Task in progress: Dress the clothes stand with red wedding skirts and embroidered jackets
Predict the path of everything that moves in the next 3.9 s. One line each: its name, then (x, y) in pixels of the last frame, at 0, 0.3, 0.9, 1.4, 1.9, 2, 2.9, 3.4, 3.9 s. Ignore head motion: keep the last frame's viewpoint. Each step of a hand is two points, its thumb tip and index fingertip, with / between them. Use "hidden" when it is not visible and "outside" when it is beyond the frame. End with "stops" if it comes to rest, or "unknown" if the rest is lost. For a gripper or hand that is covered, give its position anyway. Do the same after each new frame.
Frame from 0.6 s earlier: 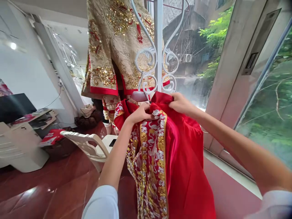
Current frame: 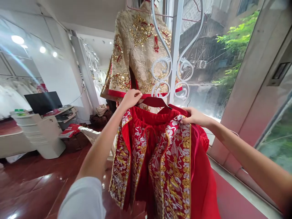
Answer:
red jacket with gold and silver embroidery: (202, 164) (203, 165) (212, 169) (213, 172) (197, 165) (195, 169) (152, 102) (136, 95) (160, 146)
red skirt with embroidered panels: (153, 161) (160, 158) stops
left hand: (146, 97)/(145, 100) (144, 110)/(147, 110) (148, 112)/(148, 109) (150, 113)/(147, 111) (141, 101)/(138, 102) (141, 100)/(137, 102) (113, 89)/(113, 90) (117, 84)/(106, 82) (160, 124)/(158, 124)
right hand: (181, 123)/(174, 116) (173, 111)/(175, 115) (164, 98)/(166, 102) (167, 104)/(173, 107) unknown

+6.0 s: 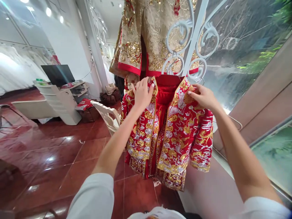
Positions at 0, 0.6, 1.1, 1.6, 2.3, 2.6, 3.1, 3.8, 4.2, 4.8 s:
red jacket with gold and silver embroidery: (171, 125) (161, 123) (168, 122) (163, 120) (161, 119) (162, 119) (162, 118) (162, 118) (162, 116) (163, 115)
left hand: (153, 87)/(152, 85) (148, 135)/(147, 138) (163, 134)/(165, 133) (152, 161)/(151, 160) (154, 168)/(153, 168) (158, 167)/(157, 167) (160, 166)/(159, 165) (161, 167)/(158, 163) (160, 167)/(156, 161) (166, 169)/(163, 167)
right hand: (188, 93)/(189, 89) (178, 131)/(177, 133) (165, 130)/(165, 132) (169, 161)/(171, 162) (165, 167)/(164, 167) (163, 167)/(164, 166) (164, 168)/(164, 166) (163, 168)/(165, 166) (163, 167)/(164, 166) (166, 171)/(167, 169)

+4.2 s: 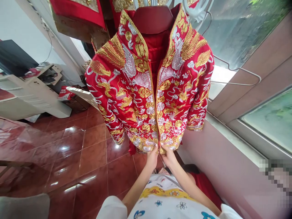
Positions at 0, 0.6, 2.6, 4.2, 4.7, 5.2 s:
left hand: (158, 145)/(153, 139) (163, 146)/(161, 144) (160, 145)/(156, 141) (160, 145)/(159, 145) (159, 143)/(157, 140) (157, 140)/(154, 138)
right hand: (161, 144)/(161, 142) (163, 148)/(164, 145) (164, 144)/(163, 144) (155, 141)/(157, 145) (155, 138)/(157, 142) (156, 137)/(159, 141)

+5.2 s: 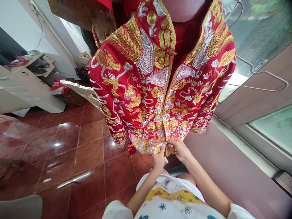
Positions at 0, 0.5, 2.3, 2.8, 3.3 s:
red jacket with gold and silver embroidery: (165, 85) (163, 82) (169, 111) (175, 106) (173, 154)
red skirt with embroidered panels: (132, 148) (132, 148) (132, 148) (158, 153) hidden
dark red wide hanger: (183, 9) (183, 9) (183, 9) outside (177, 123)
left hand: (164, 144)/(161, 141) (169, 151)/(165, 149) (138, 40)/(118, 34) outside/(116, 10) (155, 129)/(147, 131)
right hand: (165, 141)/(168, 145) (166, 132)/(167, 137) outside outside/(284, 19) (198, 132)/(199, 136)

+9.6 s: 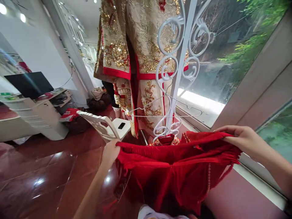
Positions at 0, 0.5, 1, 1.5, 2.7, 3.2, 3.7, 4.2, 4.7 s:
red pleated skirt: (173, 170) (159, 159) (167, 152) (171, 151) (171, 157) (175, 159) (173, 159) (170, 160) (173, 154)
white wire hanger: (160, 108) (160, 108) (160, 108) (160, 108) (168, 111) (171, 112) (167, 112) stops
left hand: (118, 146)/(122, 143) (129, 121)/(128, 122) (131, 109)/(130, 110) (131, 105)/(131, 111) (127, 107)/(122, 109) (140, 119)/(138, 112) (134, 121)/(134, 123) (177, 123)/(174, 119) (183, 123)/(181, 126)
right hand: (218, 138)/(215, 133) (194, 122)/(194, 123) (199, 109)/(198, 113) (198, 101)/(197, 104) (192, 112)/(192, 114) (199, 110)/(198, 111) unknown

